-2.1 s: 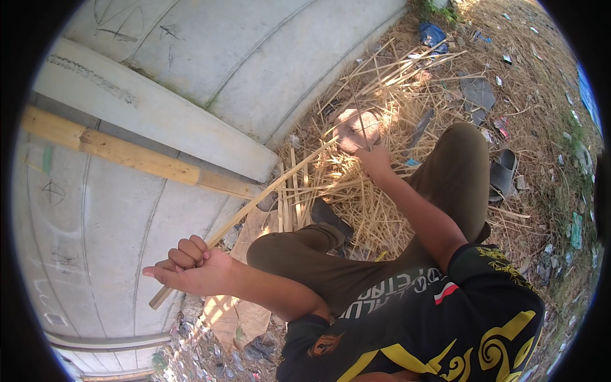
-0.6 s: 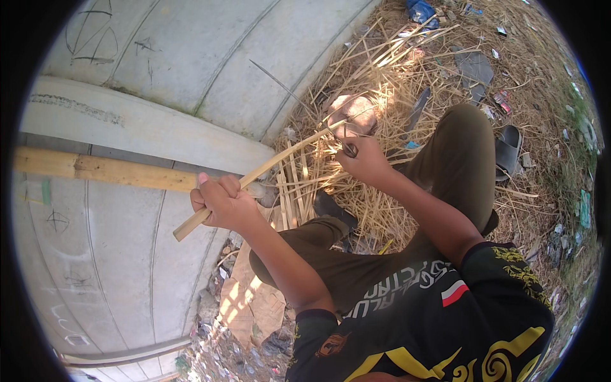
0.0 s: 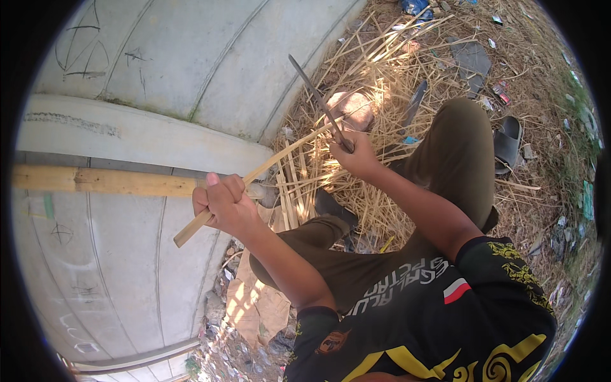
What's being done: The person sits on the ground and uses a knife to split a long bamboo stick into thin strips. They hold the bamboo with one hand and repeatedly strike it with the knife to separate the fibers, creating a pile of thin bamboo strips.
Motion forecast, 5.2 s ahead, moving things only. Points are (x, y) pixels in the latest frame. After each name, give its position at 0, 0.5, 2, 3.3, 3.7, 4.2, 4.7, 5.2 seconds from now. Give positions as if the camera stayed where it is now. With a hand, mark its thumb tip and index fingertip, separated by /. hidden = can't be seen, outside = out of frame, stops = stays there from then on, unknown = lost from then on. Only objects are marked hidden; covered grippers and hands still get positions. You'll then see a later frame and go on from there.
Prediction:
long machete knife: (322, 104) (313, 98) (310, 124) (306, 150) (284, 185) (302, 154) (347, 135) (329, 145)
left hand: (210, 174)/(214, 209) (204, 180)/(209, 210) (202, 190)/(207, 216) (200, 193)/(207, 218) (199, 197)/(204, 221) (201, 198)/(206, 221) (204, 197)/(207, 221) (198, 211)/(209, 224)
right hand: (334, 152)/(339, 155) (335, 152)/(335, 154) (344, 169)/(347, 165) (342, 166)/(347, 164) (330, 172)/(332, 166) (341, 174)/(347, 170) (353, 168)/(358, 166) (348, 170)/(353, 170)

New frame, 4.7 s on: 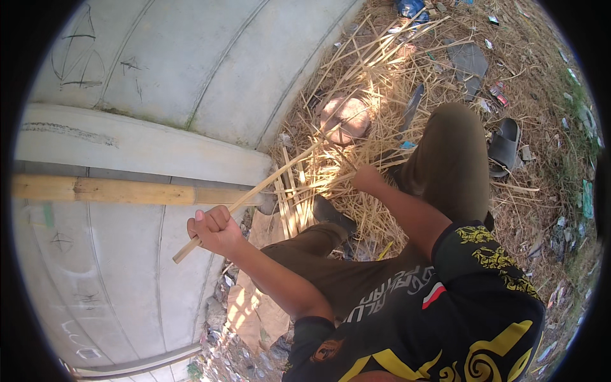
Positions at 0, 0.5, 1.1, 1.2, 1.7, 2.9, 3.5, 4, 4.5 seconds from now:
long thin bamboo strip: (260, 187) (255, 191) (251, 193) (252, 193) (244, 200) (251, 237) (251, 238) (214, 256) (255, 214)
long machete knife: (334, 149) (318, 160) (325, 137) (335, 139) (287, 174) (334, 114) (339, 114) (350, 82) (364, 100)
left hand: (197, 221)/(202, 243) (193, 234)/(204, 246) (191, 236)/(205, 242) (188, 240)/(203, 247) (182, 246)/(198, 252) (174, 363)/(195, 361) outside/(199, 374) (172, 353)/(190, 348) (201, 238)/(222, 249)
right hand: (343, 181)/(347, 179) (337, 184)/(343, 183) (343, 169)/(346, 165) (346, 166)/(350, 166) (329, 177)/(333, 174) (354, 141)/(363, 141) (360, 137)/(366, 136) (345, 106)/(359, 106) (351, 113)/(366, 112)

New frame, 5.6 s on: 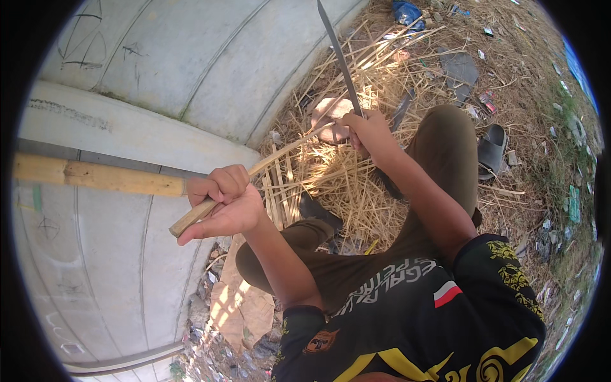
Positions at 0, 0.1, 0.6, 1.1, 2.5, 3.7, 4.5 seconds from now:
long thin bamboo strip: (256, 168) (253, 161) (248, 151) (251, 132) (242, 138) (249, 147) (246, 163)
long machete knife: (345, 69) (347, 76) (324, 178) (328, 170) (332, 126) (324, 141) (309, 131)
left hand: (177, 250)/(214, 197) (172, 236)/(212, 184) (159, 219)/(201, 173) (143, 184)/(186, 148) (148, 196)/(186, 161) (151, 200)/(184, 171) (160, 232)/(186, 200)
right hand: (343, 121)/(353, 131) (346, 128)/(352, 140) (342, 170)/(353, 175) (348, 158)/(353, 157) (328, 160)/(335, 168) (333, 162)/(341, 172) (324, 161)/(329, 159)

